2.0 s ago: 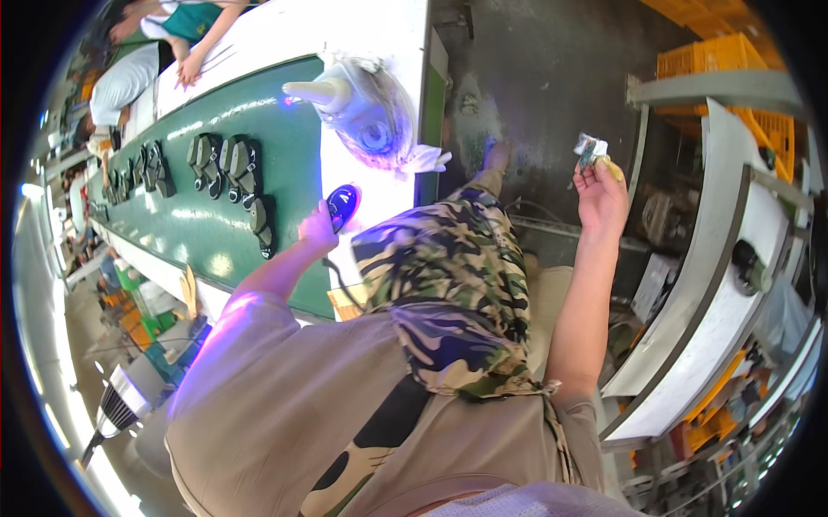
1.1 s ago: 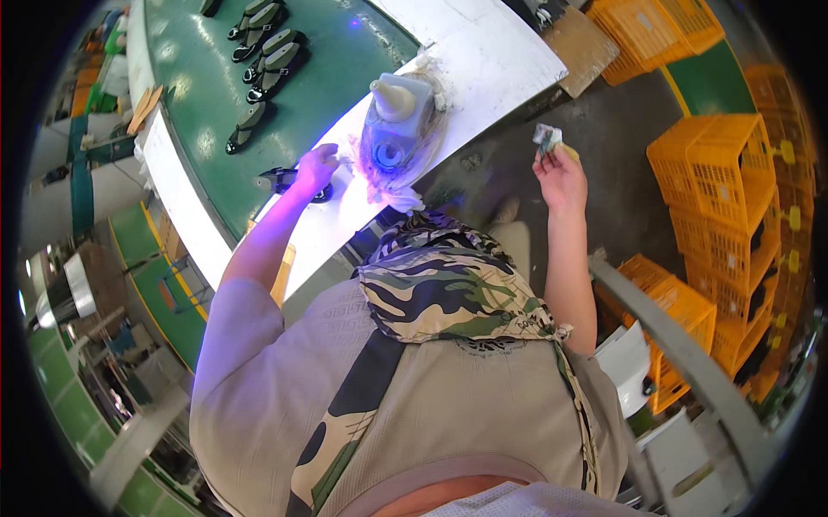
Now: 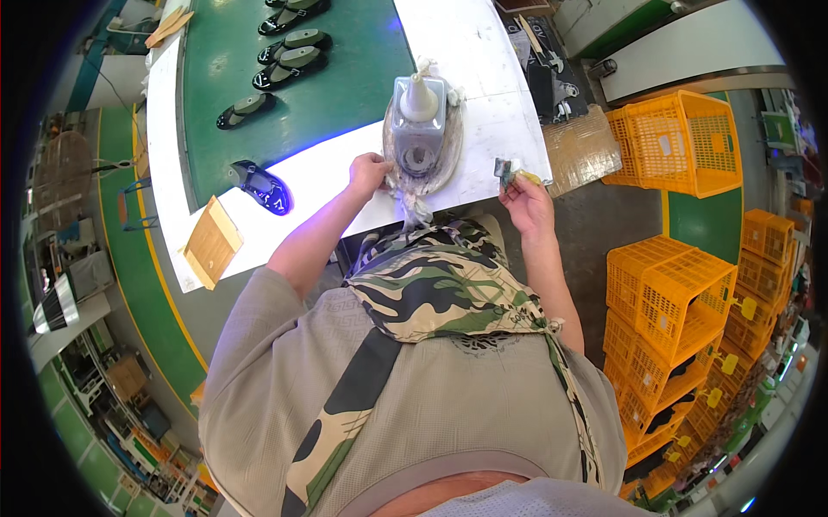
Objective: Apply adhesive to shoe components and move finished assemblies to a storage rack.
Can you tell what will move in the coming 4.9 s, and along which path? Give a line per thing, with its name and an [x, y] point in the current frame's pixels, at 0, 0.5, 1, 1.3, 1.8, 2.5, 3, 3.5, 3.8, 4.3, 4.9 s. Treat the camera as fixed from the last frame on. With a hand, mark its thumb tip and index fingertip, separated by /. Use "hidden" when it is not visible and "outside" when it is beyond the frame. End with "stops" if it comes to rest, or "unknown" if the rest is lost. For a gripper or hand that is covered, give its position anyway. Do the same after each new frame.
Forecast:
small glue brush with yellowish handle: [512, 172] [472, 171] [504, 116] [509, 98] [530, 111] [462, 121] [511, 107] [478, 73] [472, 74] [478, 63] [332, 53]
plastic glue dispenser on wrapped oval tray: [422, 132] [451, 72] [455, 50] [449, 41] stops
glossy black shoe on green last: [261, 187] [261, 187] [261, 187] [261, 187] [265, 194] [269, 203] stops
glossy black shoe on green last: [246, 110] [246, 110] [246, 110] [246, 110] [246, 110] [246, 110] [239, 123] [287, 150] [325, 139] [326, 122] [320, 146]
left hand: [393, 166]/[388, 169] [429, 116]/[424, 118] [442, 99]/[436, 101] [412, 119]/[405, 120] [256, 195]/[260, 181] [255, 136]/[256, 152] [244, 127]/[245, 126] [276, 161]/[285, 147] [313, 147]/[326, 140] [352, 120]/[317, 100] [324, 139]/[300, 116]
right hand: [519, 177]/[520, 173] [483, 170]/[484, 164] [509, 116]/[512, 110] [516, 97]/[519, 91] [539, 114]/[541, 108] [472, 121]/[475, 116] [509, 107]/[516, 106] [483, 73]/[486, 70] [480, 74]/[477, 73] [480, 66]/[486, 64] [332, 57]/[338, 43]

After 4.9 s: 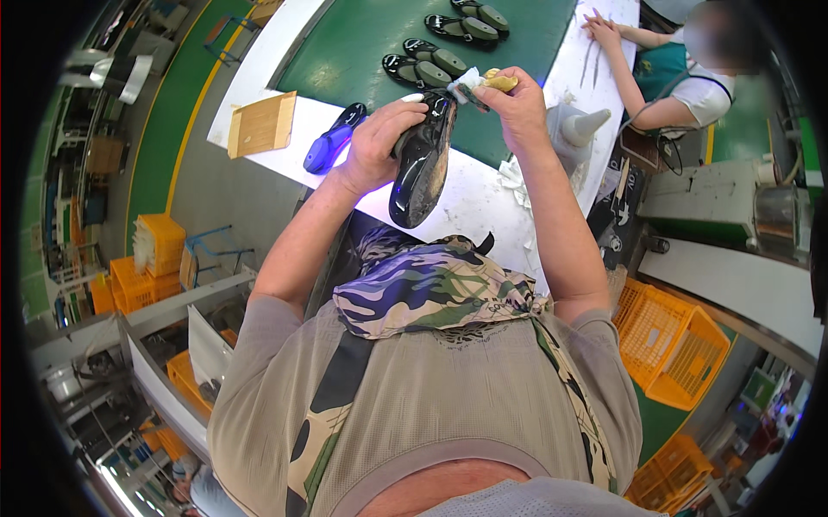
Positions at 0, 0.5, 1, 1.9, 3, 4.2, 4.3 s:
small glue brush with yellowish handle: [480, 85] [377, 91] [305, 68] [258, 98] [313, 153] [338, 165] [333, 170]
glossy black shoe on green last: [422, 158] [343, 138] [290, 124] [253, 163] [273, 219] hidden hidden
left hand: [421, 142]/[422, 114] [344, 131]/[333, 106] [301, 144]/[291, 119] [267, 172]/[281, 152] [262, 221]/[275, 201] [104, 381]/[100, 384] [89, 370]/[86, 369]
right hand: [478, 89]/[491, 82] [379, 95]/[385, 81] [305, 71]/[311, 59] [261, 101]/[263, 89] [318, 156]/[322, 140] [338, 163]/[344, 155] [339, 162]/[345, 155]

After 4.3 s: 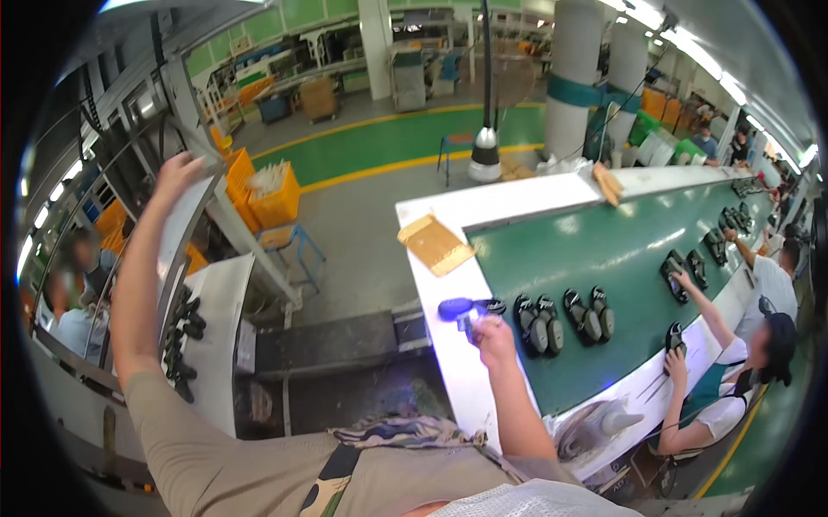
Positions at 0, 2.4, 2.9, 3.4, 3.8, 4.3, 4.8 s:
small glue brush with yellowish handle: [471, 324] [566, 392] [561, 408] [558, 403] [553, 423] [557, 407] [564, 418]
glossy black shoe on green last: [529, 324] [529, 324] [529, 324] [529, 324] [515, 331] [547, 326] [578, 321]
glossy black shoe on green last: [549, 324] [549, 324] [549, 324] [549, 324] [549, 324] [572, 324] [595, 319]
black and silver UV lamp: [485, 156] hidden hidden [579, 239] [593, 219] stops
right hand: [479, 324]/[486, 324] [569, 396]/[573, 397] [565, 408]/[569, 409] [560, 404]/[562, 405] [556, 425]/[560, 429] [560, 408]/[562, 413] [563, 419]/[567, 422]

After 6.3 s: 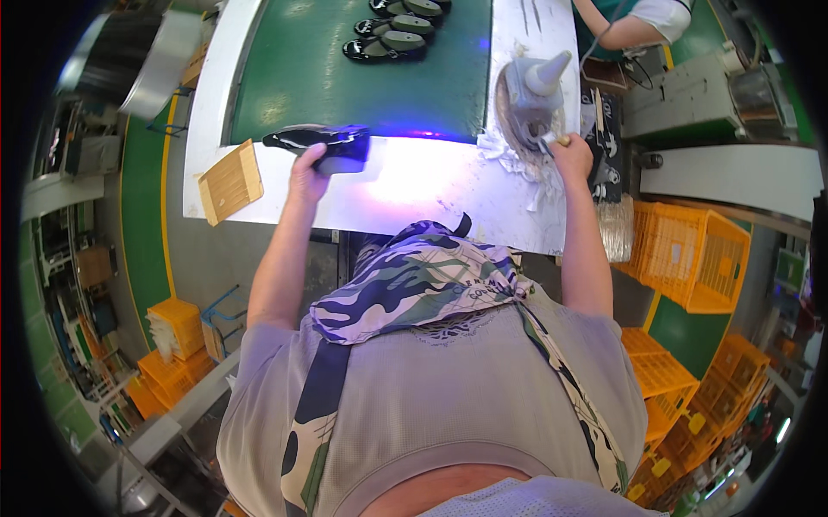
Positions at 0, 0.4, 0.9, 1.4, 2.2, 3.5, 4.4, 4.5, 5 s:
small glue brush with yellowish handle: [554, 142] [471, 88] [331, 112] [325, 123] [328, 98] [357, 182] [308, 239] [314, 239] [333, 202]
glossy black shoe on green last: [320, 145] [342, 170] [319, 217] [326, 174] [348, 194] [316, 229] [209, 429] [226, 450] [333, 492]
left hand: [323, 146]/[328, 130] [346, 150]/[322, 125] [313, 197]/[289, 177] [335, 186]/[310, 152] [354, 222]/[354, 189] [289, 239]/[302, 213] [208, 443]/[206, 434] [225, 461]/[225, 457] [323, 492]/[331, 493]
right hand: [552, 144]/[563, 142] [472, 91]/[480, 85] [335, 111]/[341, 95] [336, 123]/[340, 105] [331, 101]/[336, 87] [358, 183]/[360, 166] [308, 235]/[304, 225] [310, 235]/[308, 226] [332, 194]/[331, 191]

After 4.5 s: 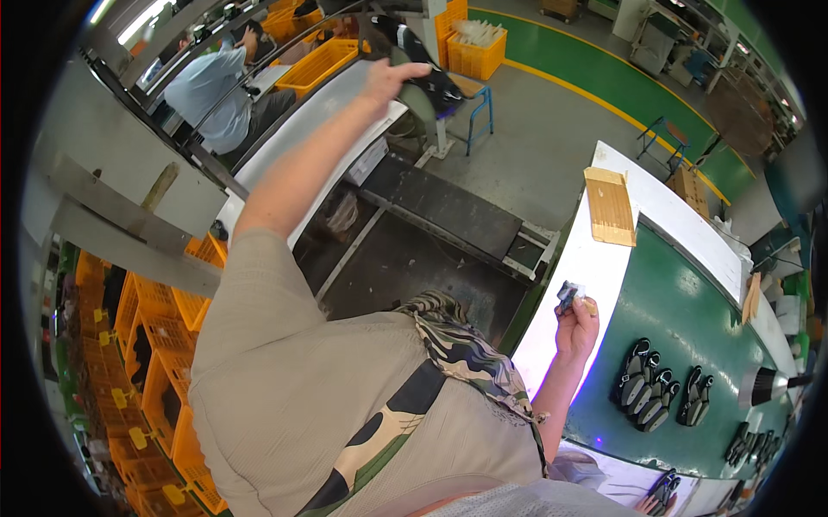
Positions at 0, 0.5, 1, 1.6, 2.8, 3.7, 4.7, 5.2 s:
small glue brush with yellowish handle: [572, 299] [578, 316] [572, 324] [563, 451] [600, 452] [645, 380] [636, 346] [594, 298]
glossy black shoe on green last: [420, 71] [278, 128] hidden hidden hidden hidden hidden hidden
glossy black shoe on green last: [631, 374] [631, 374] [631, 374] [631, 374] [653, 347] [619, 365] [588, 343] [569, 289]
left hand: [425, 69]/[419, 66] [287, 122]/[279, 127] [310, 141]/[299, 136] [619, 354]/[597, 343] [645, 352]/[655, 350] [621, 364]/[644, 361] [562, 347]/[578, 342] [559, 291]/[572, 291]
right hand: [578, 299]/[583, 299] [586, 319]/[588, 319] [579, 328]/[581, 331] [563, 455]/[563, 457] [603, 454]/[600, 457] [644, 385]/[649, 389] [633, 348]/[641, 357] [589, 303]/[601, 307]

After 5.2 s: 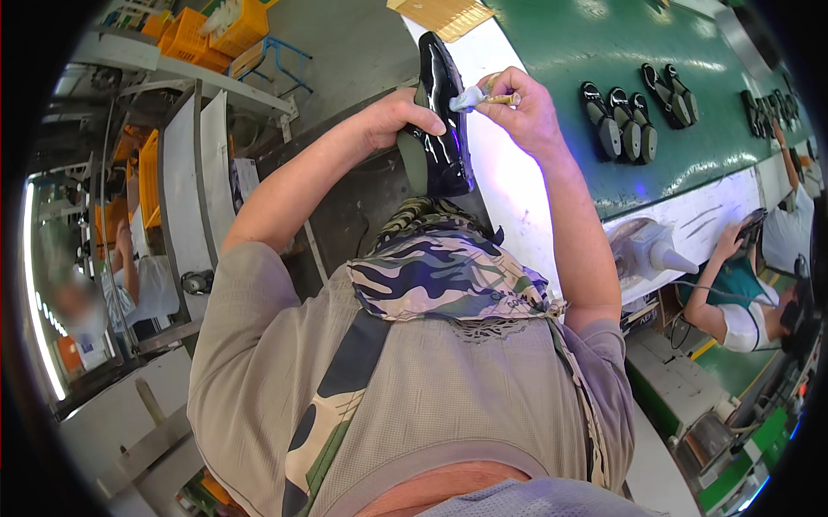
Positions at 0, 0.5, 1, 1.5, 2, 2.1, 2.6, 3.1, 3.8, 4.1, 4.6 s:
small glue brush with yellowish handle: [480, 98] [456, 104] [432, 99] [392, 96] [517, 132] [540, 150] [592, 248] [572, 301] [668, 134] [654, 104] [629, 110]
glossy black shoe on green last: [440, 119] [378, 101] [332, 116] [240, 152] [173, 274] hidden hidden hidden hidden hidden hidden
glossy black shoe on green last: [600, 120] [600, 120] [600, 120] [600, 120] [600, 120] [600, 120] [600, 120] [576, 116] [576, 100] [561, 113] [565, 109]
left hand: [438, 128]/[457, 112] [380, 99]/[390, 91] [344, 115]/[341, 100] [249, 146]/[240, 137] [169, 247]/[164, 246] [208, 190]/[199, 192] [572, 117]/[553, 118] [583, 117]/[582, 120] [584, 91]/[612, 75] [574, 102]/[601, 86] [558, 100]/[591, 80]
right hand: [481, 107]/[496, 100] [456, 112]/[470, 101] [427, 102]/[438, 92] [389, 97]/[399, 88] [526, 127]/[529, 126] [546, 143]/[553, 143] [592, 245]/[597, 251] [579, 302]/[579, 307] [664, 139]/[676, 145] [648, 107]/[662, 111] [630, 121]/[639, 115]

